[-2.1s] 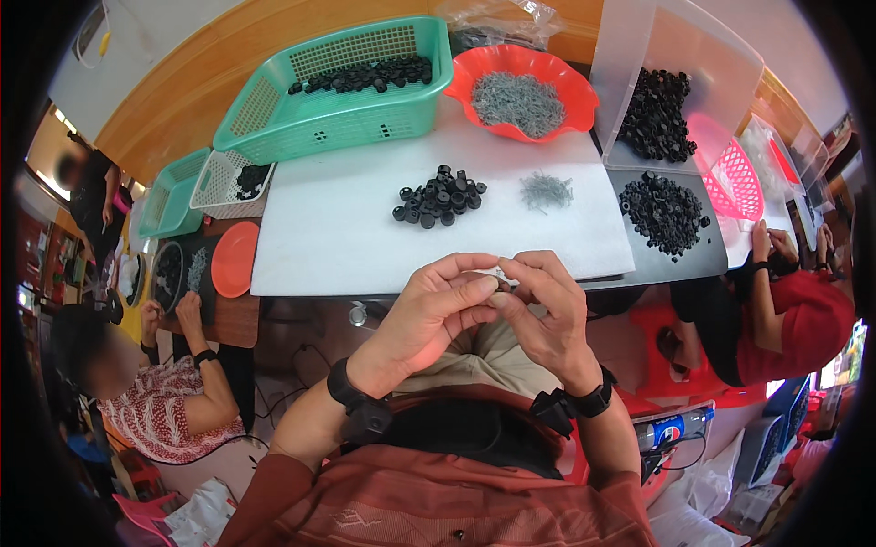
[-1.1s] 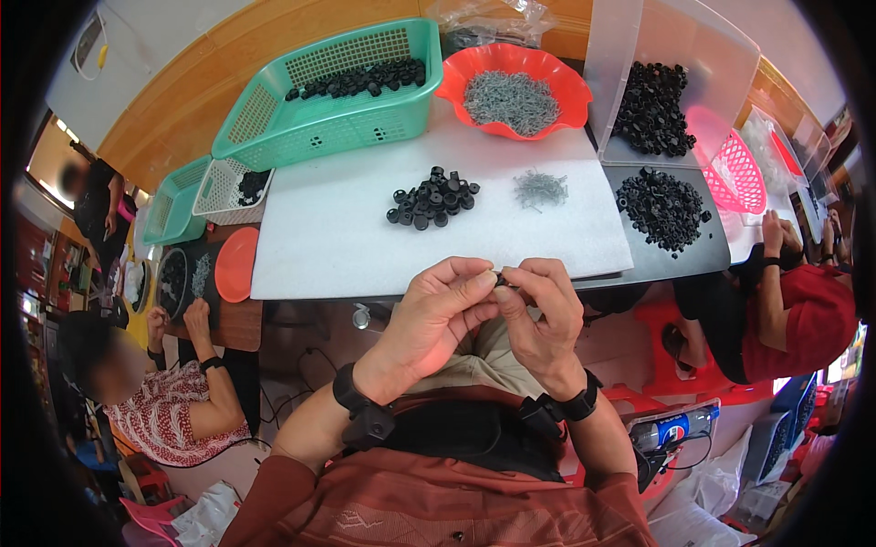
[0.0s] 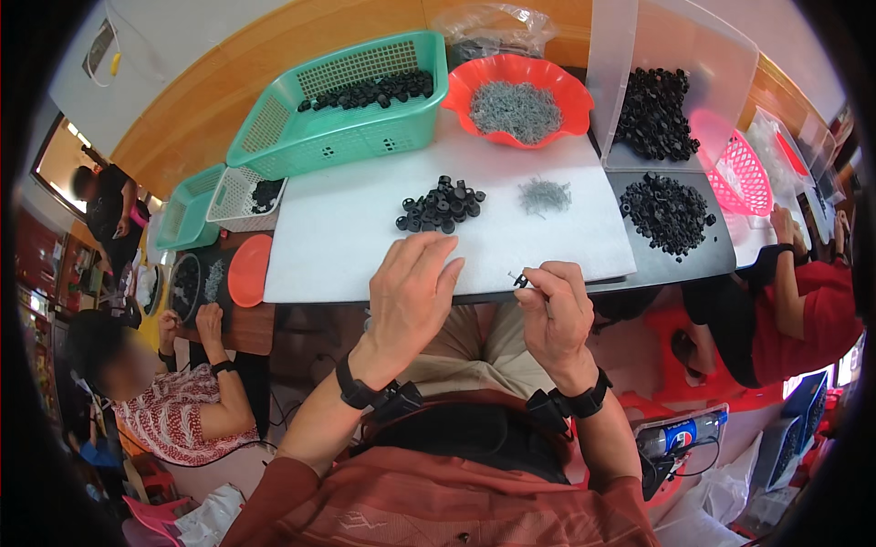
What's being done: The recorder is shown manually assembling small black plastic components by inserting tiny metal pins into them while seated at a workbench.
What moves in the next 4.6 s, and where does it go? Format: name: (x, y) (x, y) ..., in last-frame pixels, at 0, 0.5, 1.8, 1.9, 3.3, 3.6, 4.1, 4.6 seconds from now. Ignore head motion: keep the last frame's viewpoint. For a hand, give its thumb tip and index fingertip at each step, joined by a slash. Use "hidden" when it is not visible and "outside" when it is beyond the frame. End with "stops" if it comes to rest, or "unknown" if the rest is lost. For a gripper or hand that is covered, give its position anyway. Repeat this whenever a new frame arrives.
small black plastic insert: (521, 282) (528, 282) (514, 262) (514, 262) (506, 278) (507, 280) (511, 282) (513, 285)
tiny metal spring pin: (515, 278) (521, 277) (506, 256) (506, 256) hidden hidden hidden hidden
round black plastic cap: hidden (450, 226) (501, 278) (501, 278) (495, 272) (500, 277) (506, 278) (510, 282)
left hand: (458, 263)/(453, 241) (445, 243)/(443, 235) (489, 277)/(495, 269) (488, 276)/(497, 268) (474, 272)/(481, 260) (480, 280)/(487, 265) (490, 279)/(502, 270) (495, 286)/(506, 275)
right hand: (515, 287)/(528, 272) (522, 288)/(534, 273) (503, 268)/(520, 249) (503, 268)/(520, 249) (503, 286)/(511, 268) (503, 288)/(509, 268) (508, 290)/(518, 271) (513, 290)/(520, 274)

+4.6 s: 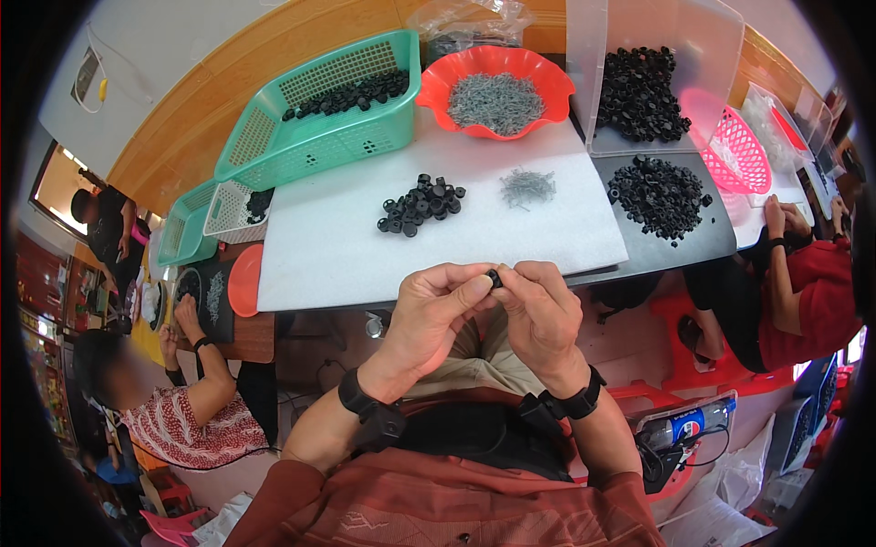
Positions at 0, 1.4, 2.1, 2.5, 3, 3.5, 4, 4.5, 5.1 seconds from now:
small black plastic insert: hidden hidden hidden hidden hidden hidden (471, 181) (470, 208) (448, 276)
left hand: (478, 282)/(489, 271) (486, 315)/(485, 299) (354, 123)/(345, 102) (398, 233)/(392, 213) (410, 252)/(406, 236) (415, 255)/(408, 238) (419, 257)/(412, 242) (420, 263)/(414, 241) (444, 287)/(449, 270)
right hand: (498, 285)/(502, 269) (489, 322)/(487, 299) (506, 309)/(511, 288) (504, 279)/(502, 260) (468, 216)/(464, 194) (468, 227)/(467, 209) (482, 196)/(466, 172) (477, 224)/(472, 192) (516, 238)/(517, 217)

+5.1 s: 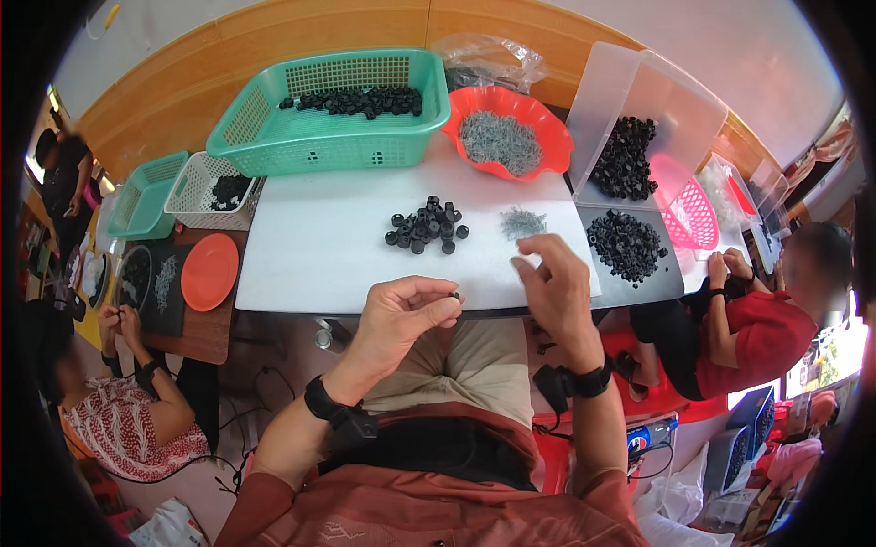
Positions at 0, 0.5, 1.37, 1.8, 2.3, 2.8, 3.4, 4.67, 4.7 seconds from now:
small black plastic insert: (454, 295) (473, 305) (479, 302) (483, 310) (488, 311) (498, 315) (502, 310) (523, 305) (523, 305)
tiny metal spring pin: hidden hidden (485, 299) (489, 305) (488, 304) (495, 303) (502, 301) (516, 301) (516, 302)
left hand: (451, 305)/(455, 290) (467, 318)/(469, 303) (467, 305)/(476, 293) (469, 310)/(478, 299) (474, 314)/(482, 306) (481, 310)/(485, 310) (485, 307)/(496, 293) (443, 261)/(440, 252) (442, 262)/(441, 253)
right hand: (513, 267)/(519, 250) (525, 246)/(525, 232) (491, 305)/(491, 297) (493, 312)/(497, 300) (490, 323)/(494, 302) (487, 325)/(498, 297) (499, 318)/(511, 303) (517, 312)/(527, 296) (517, 312)/(527, 296)

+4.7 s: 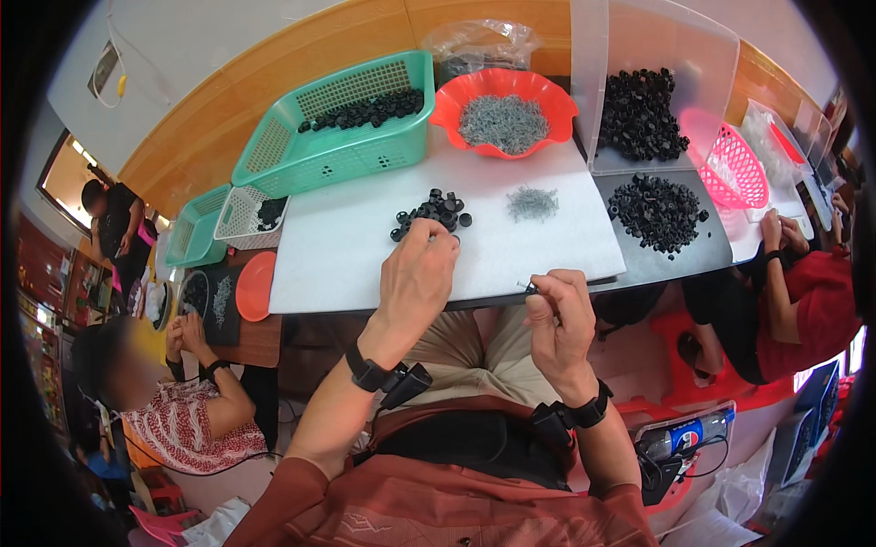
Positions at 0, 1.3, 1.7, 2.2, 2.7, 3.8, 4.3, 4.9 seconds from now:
small black plastic insert: (531, 289) (530, 290) (520, 290) (502, 282) (489, 282) (498, 288) (505, 289) (507, 291)
tiny metal spring pin: (523, 286) (522, 287) (512, 287) (494, 278) hidden hidden hidden hidden
round black plastic cap: hidden hidden (469, 267) (469, 275) (477, 278) (492, 284) (497, 286) (498, 287)
left hand: (452, 252)/(450, 244) (457, 271)/(457, 257) (462, 280)/(465, 262) (453, 277)/(464, 259) (458, 279)/(471, 262) (479, 285)/(487, 280) stops
right hand: (526, 297)/(534, 279) (524, 300)/(533, 282) (514, 299)/(523, 281) (498, 291)/(507, 271) (489, 292)/(495, 273) (498, 295)/(504, 277) (506, 295)/(510, 275) (509, 297)/(512, 278)

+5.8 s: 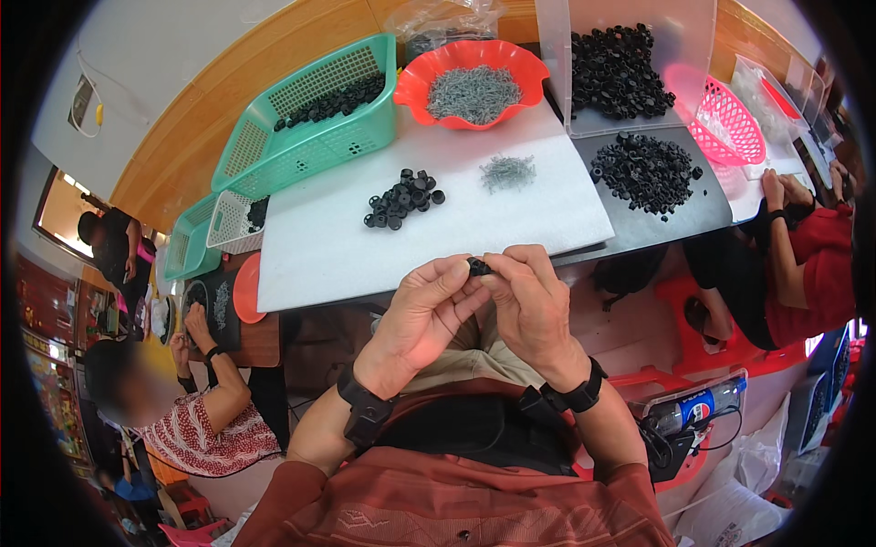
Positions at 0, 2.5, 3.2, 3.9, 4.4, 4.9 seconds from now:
round black plastic cap: (476, 265) (483, 293) (443, 266) hidden hidden hidden
left hand: (456, 266)/(469, 261) (464, 298)/(472, 283) (442, 277)/(434, 261) (366, 178)/(360, 161) (379, 236)/(374, 216) (381, 233)/(377, 216)
right hand: (489, 276)/(489, 257) (476, 305)/(476, 274) (469, 302)/(466, 268) (499, 294)/(497, 275) (484, 305)/(480, 289) (485, 314)/(481, 298)

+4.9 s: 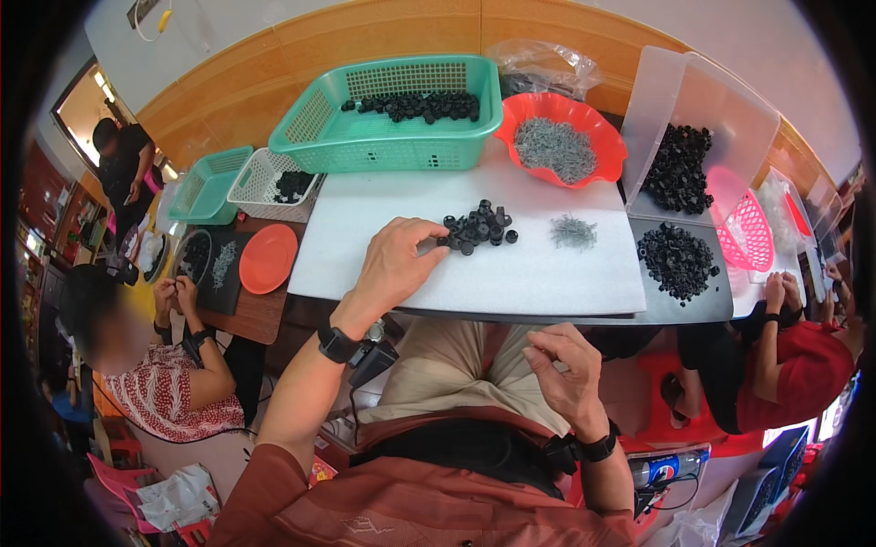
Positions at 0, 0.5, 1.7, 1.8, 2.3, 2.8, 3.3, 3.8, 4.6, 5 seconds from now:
round black plastic cap: hidden (455, 244) (459, 255) (459, 254) (458, 253) (461, 252) (458, 261) (473, 265) (496, 273) (496, 273)
left hand: (442, 251)/(442, 233) (449, 256)/(446, 240) (455, 263)/(454, 250) stops
right hand: (527, 351)/(530, 337) (522, 355)/(526, 340) (525, 365)/(529, 351) (526, 364)/(530, 351) (532, 356)/(536, 341) (485, 285)/(476, 256) (477, 277)/(466, 250) (479, 272)/(477, 252) (590, 257)/(592, 242) (604, 245)/(601, 240)

